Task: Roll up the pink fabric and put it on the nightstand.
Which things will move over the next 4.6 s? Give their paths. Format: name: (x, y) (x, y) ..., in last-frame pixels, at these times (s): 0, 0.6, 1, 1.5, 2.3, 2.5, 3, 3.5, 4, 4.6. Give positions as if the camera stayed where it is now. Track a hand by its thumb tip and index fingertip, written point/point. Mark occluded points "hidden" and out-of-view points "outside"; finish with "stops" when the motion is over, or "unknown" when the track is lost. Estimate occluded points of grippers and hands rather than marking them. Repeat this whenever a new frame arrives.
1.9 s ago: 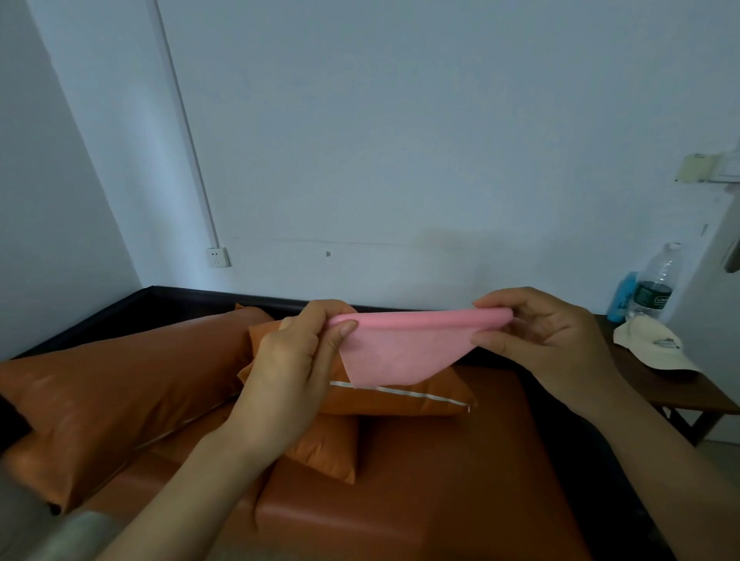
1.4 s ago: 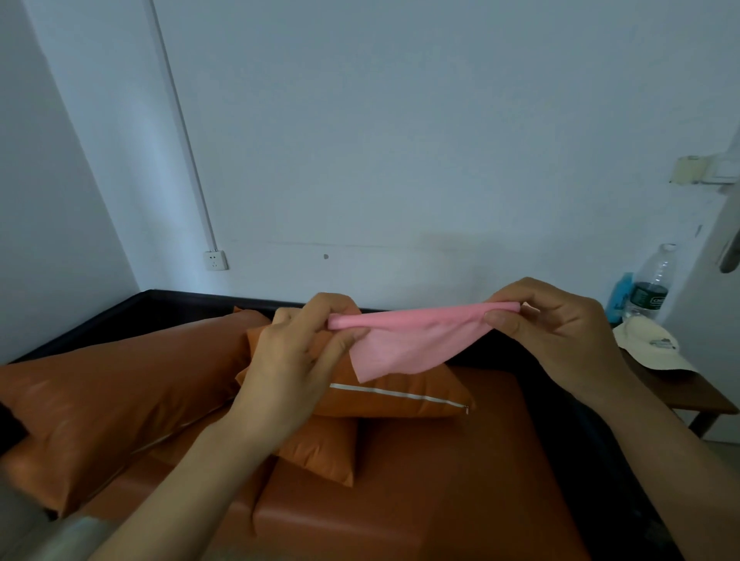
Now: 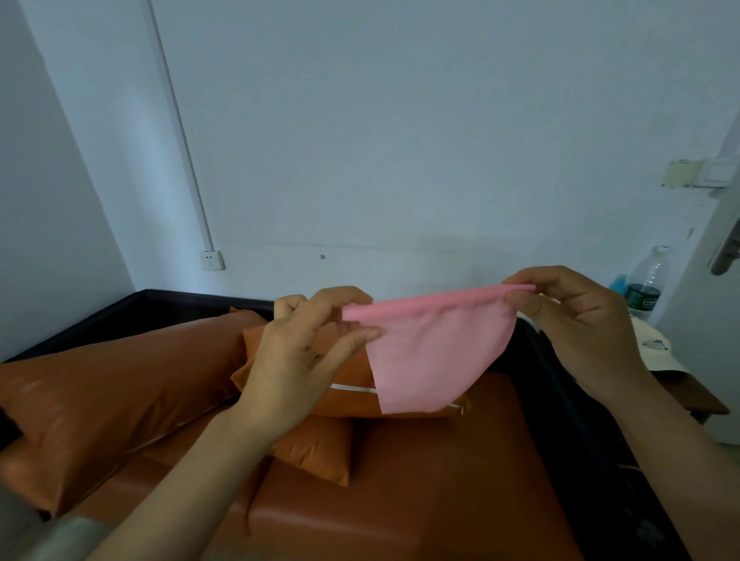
pink fabric strip: (437, 345) (442, 374) (449, 394) (427, 392) (408, 381) (412, 384) (420, 392) (433, 390) (425, 382) (414, 385)
left hand: (372, 328)/(370, 298) (353, 310)/(362, 298) (374, 310)/(359, 291) (357, 286)/(356, 255) (334, 290)/(353, 277) (332, 292)/(354, 267) (357, 291)/(356, 278) (352, 279)/(360, 280) (359, 274)/(356, 268) (353, 290)/(335, 293)
right hand: (511, 294)/(504, 281) (495, 302)/(493, 268) (487, 300)/(487, 272) (487, 296)/(478, 273) (481, 282)/(473, 264) (484, 287)/(478, 265) (483, 285)/(482, 272) (491, 282)/(486, 264) (490, 277)/(488, 252) (474, 271)/(470, 257)

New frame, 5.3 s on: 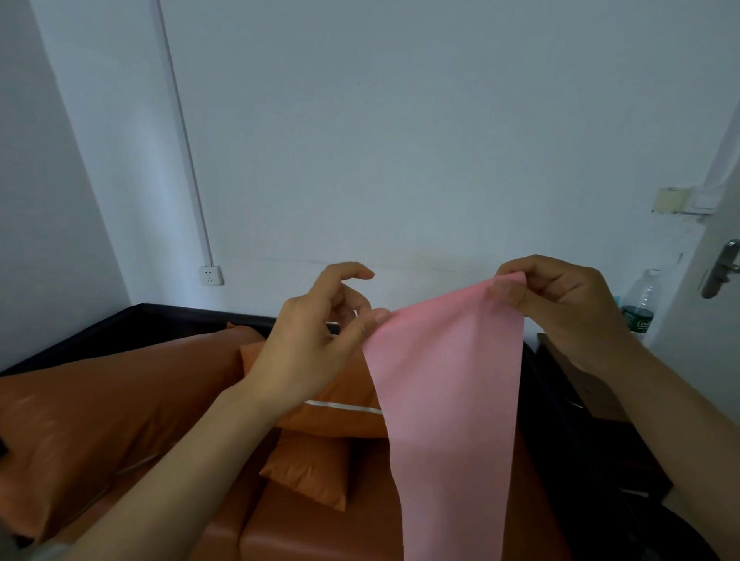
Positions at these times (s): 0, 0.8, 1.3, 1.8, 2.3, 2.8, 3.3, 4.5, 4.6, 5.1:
pink fabric strip: (451, 405) (405, 387) (403, 382) (421, 383) (405, 376) (390, 378) (410, 377) (401, 372) stops
left hand: (390, 311)/(375, 277) (355, 275)/(372, 261) (350, 266)/(363, 246) (365, 278)/(367, 274) (362, 267)/(359, 253) (364, 265)/(369, 232) (368, 264)/(367, 246) (380, 265)/(372, 251) (385, 281)/(376, 242) (381, 276)/(370, 247)
right hand: (496, 287)/(489, 283) (496, 271)/(484, 259) (479, 274)/(473, 260) (482, 278)/(476, 252) (486, 271)/(474, 274) (478, 272)/(470, 257) (479, 270)/(472, 249) (474, 274)/(469, 267) (476, 270)/(467, 271) (473, 275)/(462, 270)

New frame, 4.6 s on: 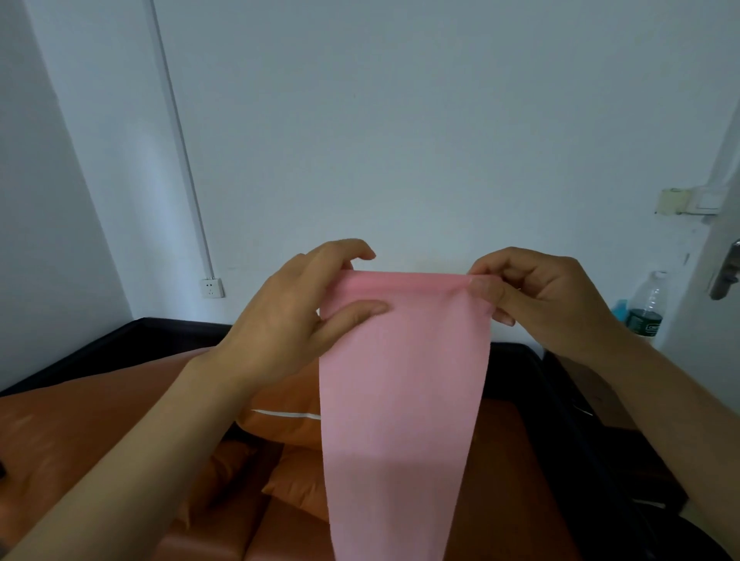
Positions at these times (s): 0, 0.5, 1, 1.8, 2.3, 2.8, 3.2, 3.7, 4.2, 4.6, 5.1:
pink fabric strip: (400, 396) (402, 399) (398, 394) (390, 388) (402, 393) (395, 391) (394, 389) (412, 400) (412, 400) (409, 403) (414, 406)
left hand: (379, 297)/(369, 257) (375, 293)/(364, 262) (374, 293)/(366, 261) (368, 280)/(362, 266) (376, 298)/(373, 256) (376, 299)/(367, 248) (365, 278)/(361, 265) (370, 285)/(363, 272) (372, 290)/(375, 272) (375, 294)/(369, 255) (364, 290)/(361, 263)
right hand: (475, 283)/(466, 285) (472, 288)/(461, 283) (471, 289)/(465, 272) (473, 292)/(464, 271) (478, 283)/(465, 279) (468, 288)/(460, 272) (465, 299)/(466, 269) (477, 291)/(473, 268) (485, 280)/(475, 280) (477, 294)/(475, 281) (483, 301)/(470, 281)

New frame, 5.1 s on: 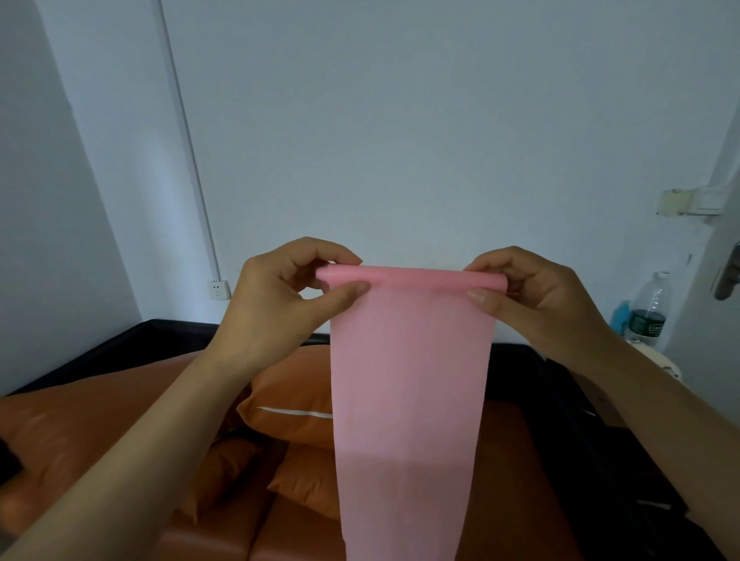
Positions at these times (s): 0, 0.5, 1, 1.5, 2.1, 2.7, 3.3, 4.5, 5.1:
pink fabric strip: (409, 393) (408, 390) (429, 393) (413, 392) (416, 392) (416, 390) (424, 397) (429, 395) (421, 395)
left hand: (363, 285)/(360, 260) (358, 281)/(358, 259) (368, 287)/(374, 272) (365, 284)/(362, 265) (368, 289)/(365, 274) (368, 284)/(364, 277) (367, 288)/(368, 287) (367, 283)/(369, 282) (371, 279)/(366, 278)
right hand: (474, 295)/(462, 277) (472, 297)/(465, 272) (481, 276)/(474, 260) (483, 276)/(472, 269) (482, 274)/(473, 264) (473, 286)/(468, 268) (473, 290)/(469, 261) (481, 287)/(475, 262) (478, 285)/(469, 261)

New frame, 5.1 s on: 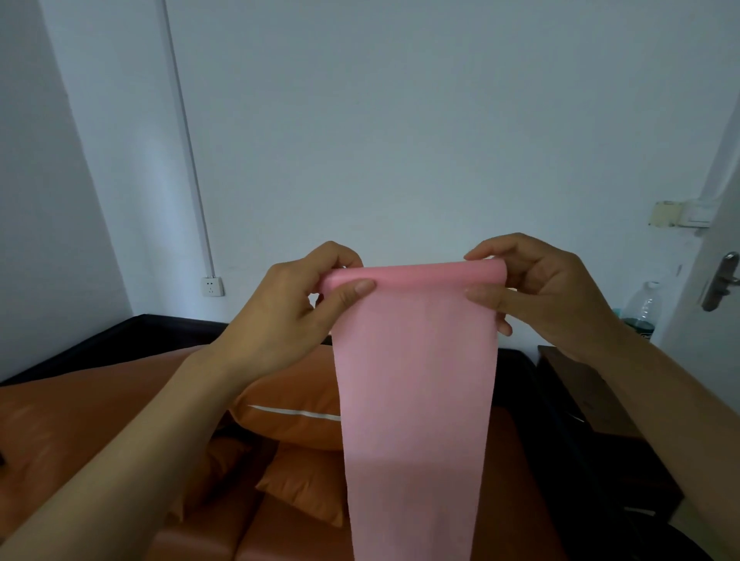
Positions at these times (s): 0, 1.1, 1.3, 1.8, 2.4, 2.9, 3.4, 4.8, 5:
left hand: (368, 277)/(363, 277) (372, 305)/(381, 267) (365, 296)/(366, 266) (360, 267)/(354, 246) (352, 275)/(357, 254) (360, 285)/(361, 247) (361, 269)/(360, 249) (358, 262)/(355, 264) (365, 284)/(355, 260)
right hand: (474, 286)/(466, 263) (470, 297)/(464, 263) (472, 282)/(464, 256) (468, 287)/(463, 250) (494, 255)/(478, 268) (484, 288)/(474, 256) (493, 260)/(475, 264) (492, 289)/(484, 242) (492, 278)/(485, 254)

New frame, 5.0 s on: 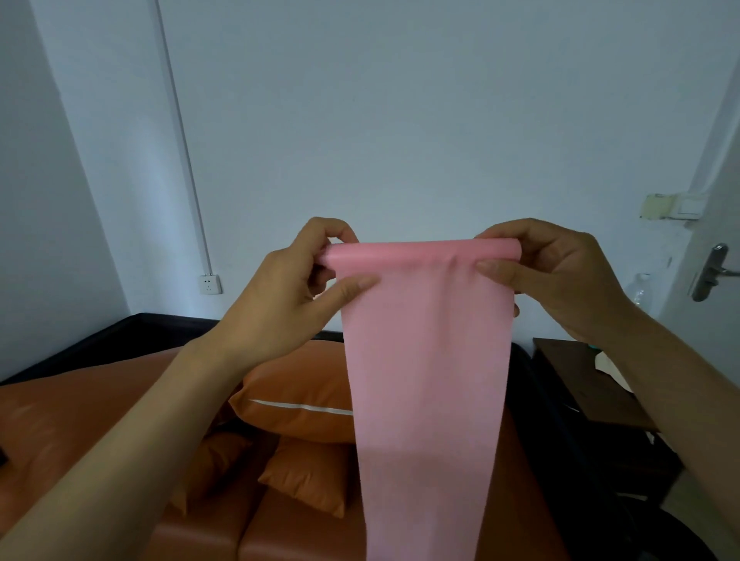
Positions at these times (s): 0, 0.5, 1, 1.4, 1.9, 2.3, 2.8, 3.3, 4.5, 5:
pink fabric strip: (428, 379) (417, 376) (417, 377) (407, 376) (403, 374) (420, 373) (413, 370) (410, 371) (405, 369) (403, 362)
left hand: (367, 274)/(356, 251) (359, 259)/(375, 245) (369, 270)/(368, 255) (355, 250)/(366, 245) (368, 266)/(360, 255) (372, 283)/(364, 252) (377, 284)/(363, 234) (362, 274)/(358, 239) (358, 264)/(365, 244) (367, 275)/(366, 255)
right hand: (487, 267)/(481, 244) (497, 238)/(482, 240) (490, 249)/(478, 260) (468, 268)/(466, 251) (467, 284)/(466, 247) (474, 265)/(469, 254) (474, 263)/(465, 249) (467, 280)/(467, 253) (473, 282)/(470, 254) (476, 286)/(469, 255)

